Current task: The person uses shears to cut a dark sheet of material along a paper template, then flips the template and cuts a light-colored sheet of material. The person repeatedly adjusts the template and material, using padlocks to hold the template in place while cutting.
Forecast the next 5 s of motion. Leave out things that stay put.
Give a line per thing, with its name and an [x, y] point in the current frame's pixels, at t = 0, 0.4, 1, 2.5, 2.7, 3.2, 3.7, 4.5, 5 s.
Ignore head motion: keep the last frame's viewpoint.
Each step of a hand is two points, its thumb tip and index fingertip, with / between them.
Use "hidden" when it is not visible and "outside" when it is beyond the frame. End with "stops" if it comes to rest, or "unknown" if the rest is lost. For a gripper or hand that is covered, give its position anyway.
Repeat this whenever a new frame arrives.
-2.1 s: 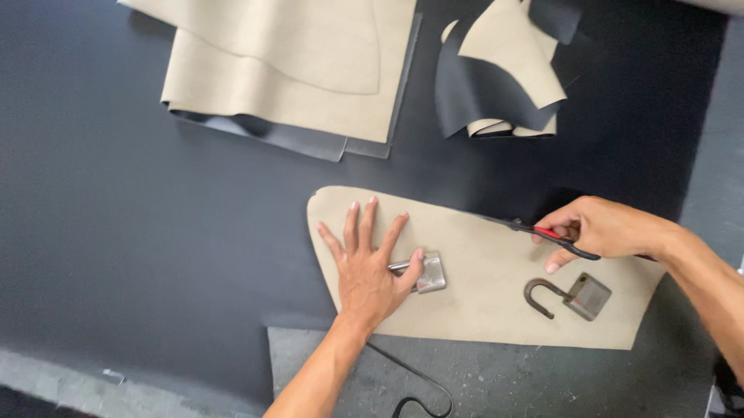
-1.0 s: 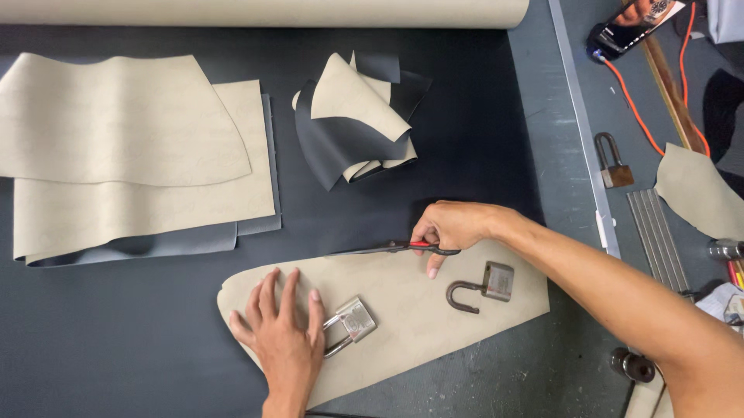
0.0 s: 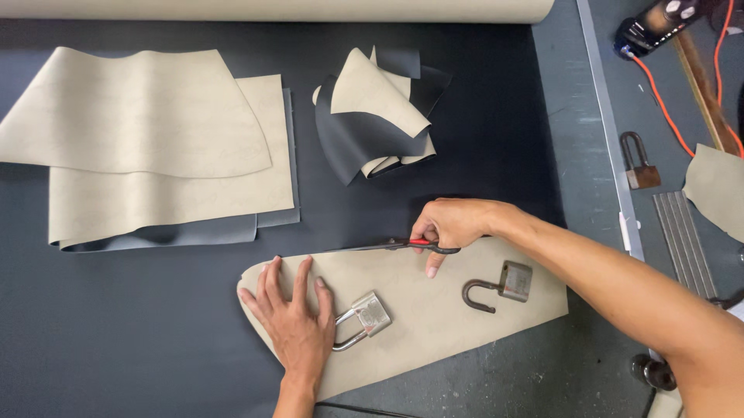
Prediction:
left hand: [320, 286]/[308, 262] [322, 287]/[302, 260] [320, 287]/[294, 262] [305, 286]/[279, 267] stops

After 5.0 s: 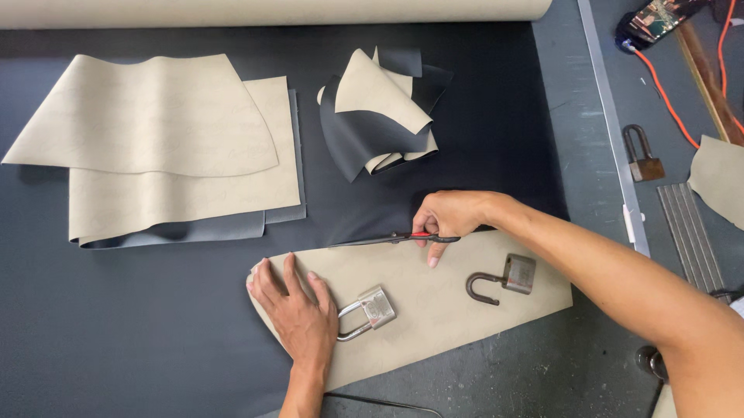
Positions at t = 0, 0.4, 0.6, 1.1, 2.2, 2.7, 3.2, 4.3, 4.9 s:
black shears with red-trimmed handles: [405, 237] [404, 238] [403, 238] [402, 239] [393, 245] [384, 244] [362, 243] [334, 230] [322, 212]
left hand: [312, 277]/[287, 257] [312, 279]/[292, 255] [311, 277]/[292, 255] [311, 280]/[290, 256] [306, 285]/[278, 266] [303, 286]/[269, 271] [299, 284]/[263, 271] [295, 275]/[255, 264] [291, 270]/[250, 260]
right hand: [434, 268]/[427, 249] [433, 268]/[425, 249] [433, 268]/[425, 249] [433, 270]/[425, 251] [417, 278]/[411, 256] [402, 277]/[400, 256] [380, 278]/[379, 257] [355, 257]/[359, 239] [349, 227]/[348, 214]

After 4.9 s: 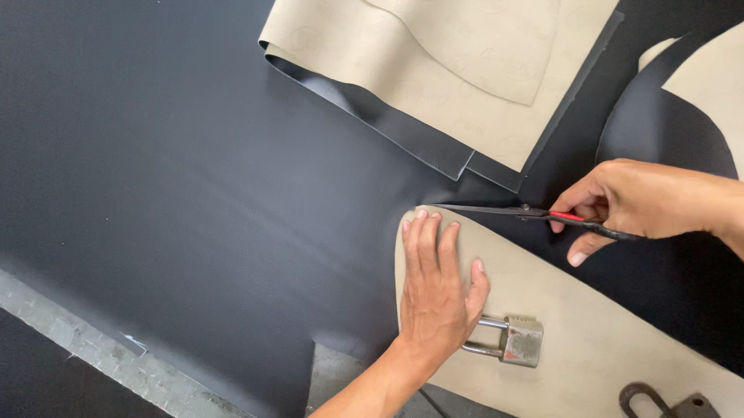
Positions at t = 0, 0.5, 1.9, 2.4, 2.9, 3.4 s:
black shears with red-trimmed handles: [541, 214] [537, 191] [670, 409] outside outside outside
shiny silver padlock: [511, 340] [511, 340] [511, 340] [534, 380] outside outside
dark padlock with open shackle: [680, 408] [680, 408] [627, 416] outside outside outside
left hand: [477, 264]/[450, 224] [477, 264]/[450, 223] [496, 304]/[481, 253] outside/[535, 375] outside unknown
right hand: [566, 262]/[567, 238] [579, 231]/[568, 207] outside outside outside outside

